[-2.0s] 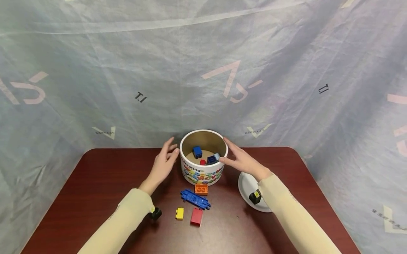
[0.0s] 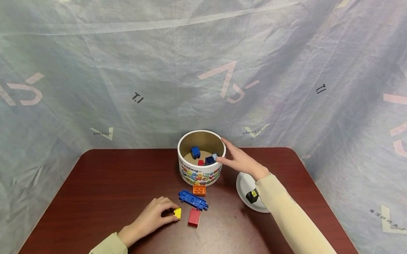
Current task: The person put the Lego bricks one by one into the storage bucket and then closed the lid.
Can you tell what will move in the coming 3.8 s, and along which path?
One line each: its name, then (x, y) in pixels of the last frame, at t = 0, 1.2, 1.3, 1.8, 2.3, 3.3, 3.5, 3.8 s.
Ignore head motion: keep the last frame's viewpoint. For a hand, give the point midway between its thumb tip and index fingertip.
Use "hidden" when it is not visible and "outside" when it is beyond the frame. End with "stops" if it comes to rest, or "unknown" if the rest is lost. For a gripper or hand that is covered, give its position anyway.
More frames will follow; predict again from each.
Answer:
small yellow brick: (177, 213) (182, 176) (182, 174) (187, 164) (192, 154) (199, 144) stops
left hand: (180, 215) (182, 178) (182, 176) (187, 166) (192, 156) (200, 144) stops

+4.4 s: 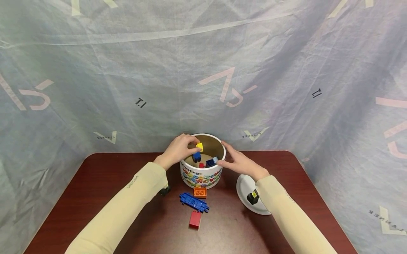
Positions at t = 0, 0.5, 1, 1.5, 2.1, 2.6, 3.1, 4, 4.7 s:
small yellow brick: (200, 147) (199, 149) (191, 163) stops
left hand: (201, 147) (200, 149) (200, 150) (196, 155) (197, 179) (196, 195) (197, 214) (199, 221) (195, 219)

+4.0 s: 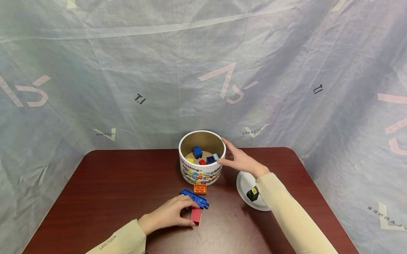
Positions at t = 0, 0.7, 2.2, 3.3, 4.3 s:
red brick: (196, 216) (194, 215) (196, 178) (200, 148) (201, 149)
left hand: (199, 218) (195, 215) (196, 178) (200, 147) (201, 147)

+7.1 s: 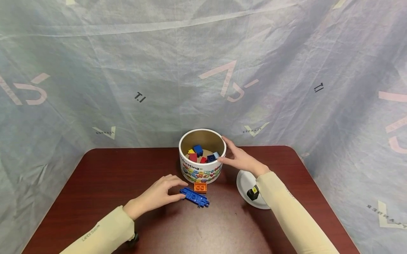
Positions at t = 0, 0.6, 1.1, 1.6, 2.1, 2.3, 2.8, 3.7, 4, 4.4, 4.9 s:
long blue chassis piece: (195, 198) (194, 198) (194, 197) (194, 199) (194, 202) (193, 204) (192, 207) (197, 190) (197, 179) (197, 165) (198, 151)
left hand: (187, 192) (188, 194) (188, 194) (188, 196) (189, 200) (188, 202) (187, 204) (190, 188) (189, 178) (189, 165) (191, 150)

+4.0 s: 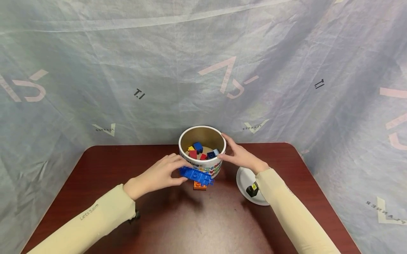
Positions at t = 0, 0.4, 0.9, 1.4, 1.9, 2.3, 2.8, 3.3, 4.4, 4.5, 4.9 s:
long blue chassis piece: (196, 176) (196, 163) (198, 148) (202, 141) (197, 143) (194, 157) stops
left hand: (189, 175) (189, 162) (191, 147) (196, 140) (198, 138) (196, 139) (192, 144) (189, 157) (191, 183) (191, 184) (194, 184)

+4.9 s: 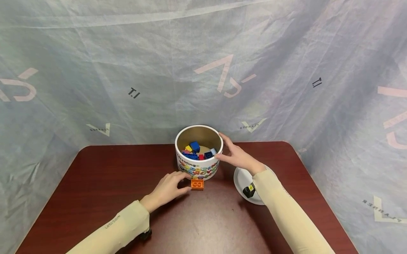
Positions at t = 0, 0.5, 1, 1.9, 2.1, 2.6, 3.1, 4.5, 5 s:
orange brick: (197, 184) (197, 184) (198, 185) (198, 190) (198, 191) (198, 185) (197, 167) (199, 140) (201, 137)
left hand: (192, 184) (194, 187) (196, 188) (195, 191) (195, 192) (195, 186) (194, 169) (196, 142) (198, 137)

